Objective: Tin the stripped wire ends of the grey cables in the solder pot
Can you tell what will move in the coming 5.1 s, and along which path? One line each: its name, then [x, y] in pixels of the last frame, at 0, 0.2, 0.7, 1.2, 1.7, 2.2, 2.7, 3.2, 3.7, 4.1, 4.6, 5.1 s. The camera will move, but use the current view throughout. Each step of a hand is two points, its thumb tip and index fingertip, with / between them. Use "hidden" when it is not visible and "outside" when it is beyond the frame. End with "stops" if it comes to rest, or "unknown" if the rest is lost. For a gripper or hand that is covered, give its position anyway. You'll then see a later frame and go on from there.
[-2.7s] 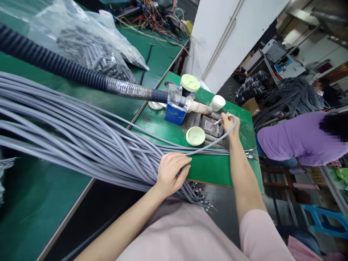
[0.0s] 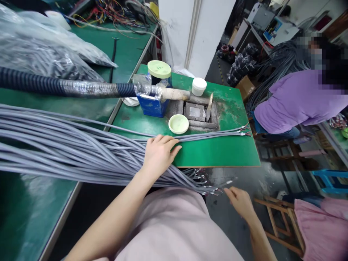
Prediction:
grey cable with stripped wire ends: [206, 190] [197, 190] hidden hidden hidden hidden hidden hidden hidden hidden hidden hidden
grey cable with stripped wire ends: [201, 137] [201, 137] [197, 151] [193, 200] [196, 204] [195, 205] [196, 203] [200, 201] [200, 200] [200, 192] [202, 172] [203, 166]
left hand: [182, 147]/[181, 142] [181, 147]/[179, 141] [182, 153]/[181, 155] [198, 163]/[200, 159] [207, 166]/[204, 168] [200, 158]/[199, 155] [199, 154]/[197, 153] [203, 170]/[205, 170] [200, 161]/[199, 162] [195, 157]/[194, 158] [178, 154]/[181, 150] [177, 154]/[180, 152]
right hand: [225, 188]/[230, 200] [208, 193]/[209, 203] [227, 144]/[219, 139] [207, 177]/[201, 178] [208, 173]/[202, 180] [206, 171]/[201, 179] [204, 173]/[200, 179] [209, 165]/[203, 172] [207, 161]/[204, 165] [202, 154]/[202, 160] [186, 126]/[192, 131] [182, 122]/[184, 126]

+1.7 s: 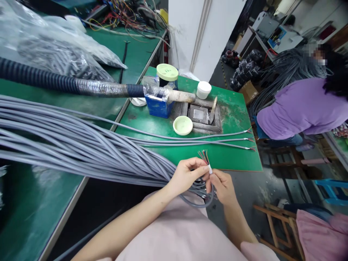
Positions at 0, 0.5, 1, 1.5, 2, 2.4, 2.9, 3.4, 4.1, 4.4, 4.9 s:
grey cable with stripped wire ends: [197, 206] [196, 206] [197, 205] [201, 203] [202, 202] [202, 194] [204, 174] [204, 169] [206, 156] stops
left hand: [210, 168]/[207, 170] [204, 160]/[202, 157] [203, 155]/[201, 155] [206, 172]/[208, 172] [204, 163]/[202, 163] [198, 158]/[197, 159] [182, 154]/[185, 151] [181, 155]/[184, 153] [178, 156]/[181, 154] stops
right hand: [210, 175]/[204, 182] [208, 172]/[203, 180] [206, 174]/[202, 181] [212, 167]/[206, 174] [210, 163]/[206, 166] [205, 155]/[205, 161] [191, 128]/[196, 133] [186, 124]/[188, 127] [207, 110]/[209, 114] stops

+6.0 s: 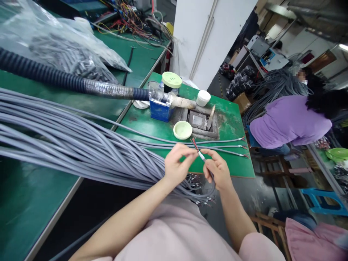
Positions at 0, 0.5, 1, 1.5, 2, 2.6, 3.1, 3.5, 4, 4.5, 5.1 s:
grey cable with stripped wire ends: [200, 196] [200, 203] [197, 214] [195, 209] [195, 205] [193, 198] [200, 200] [199, 165] [194, 165] [195, 159] [196, 145]
left hand: [198, 156]/[198, 154] [201, 162]/[208, 164] [203, 186]/[207, 191] [199, 182]/[202, 185] [198, 180]/[203, 185] [185, 166]/[191, 168] [184, 160]/[188, 163] [171, 156]/[174, 152] [172, 155]/[175, 152] [170, 156]/[173, 150] [170, 156]/[173, 149]
right hand: [204, 159]/[200, 152] [203, 170]/[201, 156] [200, 161]/[198, 169] [204, 152]/[201, 159] [201, 156]/[197, 160] [199, 160]/[196, 158] [193, 166]/[186, 158] [202, 122]/[197, 120] [192, 122]/[187, 123] [205, 115]/[201, 114] [210, 109]/[207, 110]

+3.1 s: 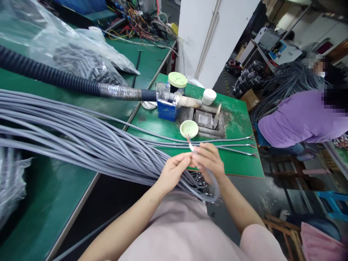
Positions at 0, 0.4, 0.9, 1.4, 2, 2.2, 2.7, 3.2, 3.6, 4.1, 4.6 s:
grey cable with stripped wire ends: [207, 199] [205, 164] [200, 164] [201, 158] [202, 144] [202, 144] [210, 179] [209, 202] [206, 197] [205, 195] [204, 194]
left hand: [190, 159]/[195, 162] [178, 155]/[181, 151] [179, 154]/[182, 151] [177, 155]/[180, 149] [177, 155]/[179, 148] [177, 155]/[179, 149] [182, 157]/[187, 150] [205, 167]/[211, 176] [209, 172]/[210, 182] [206, 170]/[206, 182] [206, 171]/[206, 184]
right hand: [199, 165]/[193, 156] [207, 121]/[202, 120] [197, 122]/[193, 122] [211, 114]/[206, 113] [216, 108]/[213, 109] [214, 109]/[212, 110] [217, 144]/[211, 136] [218, 181]/[213, 174] [208, 184]/[206, 189] [204, 187]/[201, 190] [203, 187]/[199, 189]

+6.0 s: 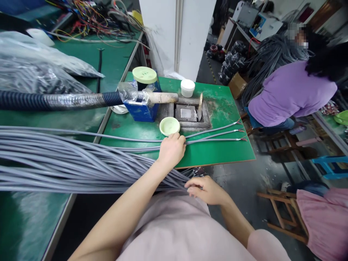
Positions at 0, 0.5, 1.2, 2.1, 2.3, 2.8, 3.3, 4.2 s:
grey cable with stripped wire ends: [204, 140] [203, 168] [176, 214] [176, 207] [176, 201] [175, 197] [175, 197] [176, 192]
left hand: [184, 144]/[184, 142] [184, 174]/[184, 174] [191, 168]/[189, 174] [180, 167]/[179, 166] [172, 162]/[171, 161] [170, 155]/[168, 154] [168, 158]/[168, 157] [171, 156]/[169, 153]
right hand: [190, 189]/[185, 189] [232, 150]/[226, 141] [189, 181]/[188, 191] [181, 177]/[181, 190] [177, 171]/[180, 183] [173, 173]/[178, 184] [173, 171]/[178, 182] [173, 171]/[183, 180]

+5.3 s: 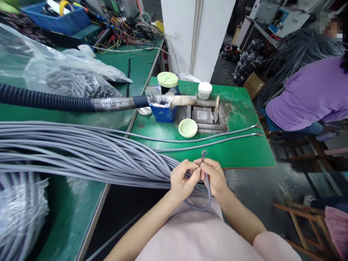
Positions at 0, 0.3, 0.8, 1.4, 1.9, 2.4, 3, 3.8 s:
grey cable with stripped wire ends: [198, 208] [199, 203] [208, 176] [207, 170] [209, 156] [209, 153] [208, 153] [212, 179]
left hand: [199, 169]/[198, 170] [199, 161]/[195, 164] [184, 156]/[185, 151] [185, 156]/[186, 153] [182, 157]/[184, 155] [182, 157]/[184, 155] [183, 157]/[184, 154] [188, 155]/[189, 152]
right hand: [200, 164]/[194, 166] [201, 160]/[203, 170] [195, 127]/[201, 134] [192, 127]/[192, 129] [211, 111]/[212, 114] [210, 112]/[211, 114] [209, 113]/[210, 115] [207, 136]/[215, 144]

